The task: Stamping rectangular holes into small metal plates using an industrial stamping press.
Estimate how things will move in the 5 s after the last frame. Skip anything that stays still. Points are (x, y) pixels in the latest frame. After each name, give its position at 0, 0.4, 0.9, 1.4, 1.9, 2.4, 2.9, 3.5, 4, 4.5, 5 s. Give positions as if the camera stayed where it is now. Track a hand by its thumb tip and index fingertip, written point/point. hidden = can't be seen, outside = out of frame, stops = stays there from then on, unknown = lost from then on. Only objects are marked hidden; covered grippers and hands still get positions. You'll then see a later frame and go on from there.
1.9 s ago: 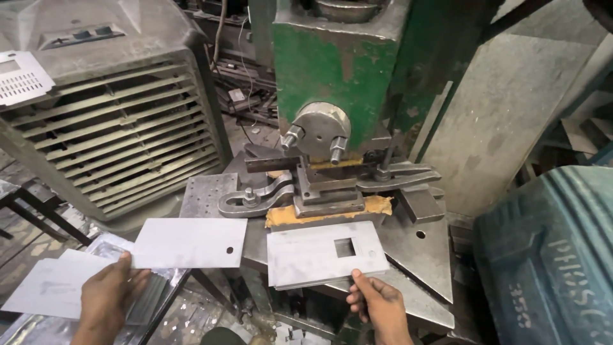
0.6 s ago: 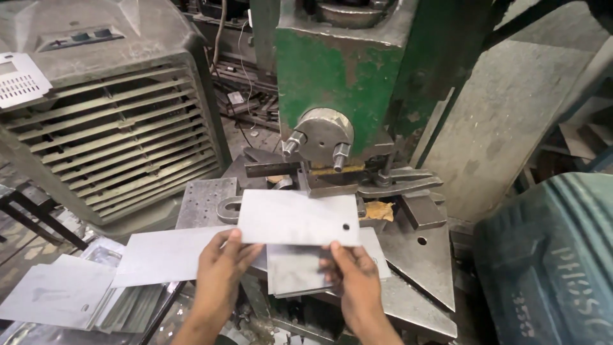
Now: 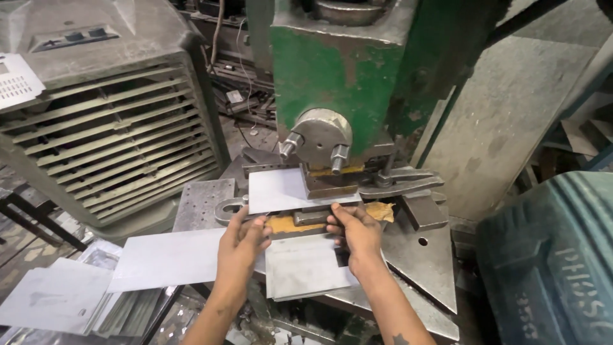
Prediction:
grey rectangular metal plate: (299, 191) (301, 191) (302, 190) (303, 188) (308, 193) (333, 247) (330, 258) (321, 262) stops
grey rectangular metal plate: (170, 260) (170, 260) (170, 260) (170, 260) (170, 260) (178, 256) (228, 225) (301, 209) (298, 190) (302, 190) (304, 189)
left hand: (256, 222)/(250, 210) (266, 230)/(246, 210) (263, 232)/(249, 208) (264, 230)/(250, 207) (269, 245)/(257, 218) (126, 270)/(116, 278) (162, 240)/(172, 241) (247, 225)/(254, 224) (261, 222)/(251, 205) (267, 228)/(252, 204) (266, 225)/(251, 204)
right hand: (336, 206)/(337, 213) (336, 206)/(338, 215) (338, 205)/(340, 213) (339, 203)/(339, 211) (342, 202)/(340, 208) (357, 261)/(354, 264) (340, 277)/(336, 282) (335, 230)/(330, 235) (335, 204)/(332, 214) (337, 203)/(337, 214) (339, 203)/(339, 213)

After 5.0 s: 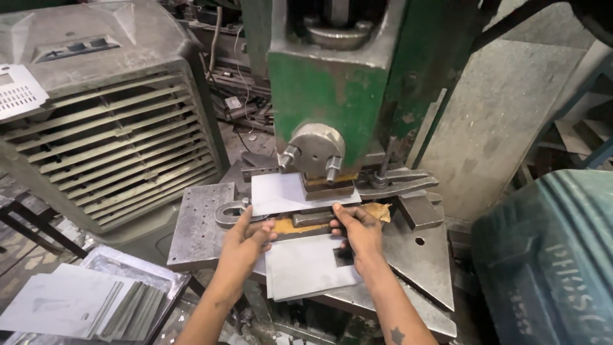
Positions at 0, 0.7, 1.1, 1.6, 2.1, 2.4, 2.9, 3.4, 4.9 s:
grey rectangular metal plate: (301, 194) (308, 204) (319, 261) (322, 263) (321, 266) (322, 264) (323, 264) (322, 265) (306, 287)
stack of stamped metal plates: (316, 280) (316, 280) (316, 280) (313, 268) (316, 269) (320, 272) (323, 274) (323, 275) (328, 259)
left hand: (264, 229)/(250, 209) (266, 248)/(255, 223) (276, 307)/(261, 291) (290, 311)/(265, 274) (293, 300)/(267, 277) (296, 304)/(265, 286) (319, 286)/(325, 299) (304, 296)/(304, 302) (303, 299)/(315, 296)
right hand: (336, 206)/(337, 216) (348, 215)/(344, 216) (352, 280)/(349, 290) (353, 275)/(377, 254) (350, 290)/(375, 255) (349, 286)/(380, 251) (347, 287)/(380, 256) (362, 287)/(384, 269) (379, 293)/(373, 297)

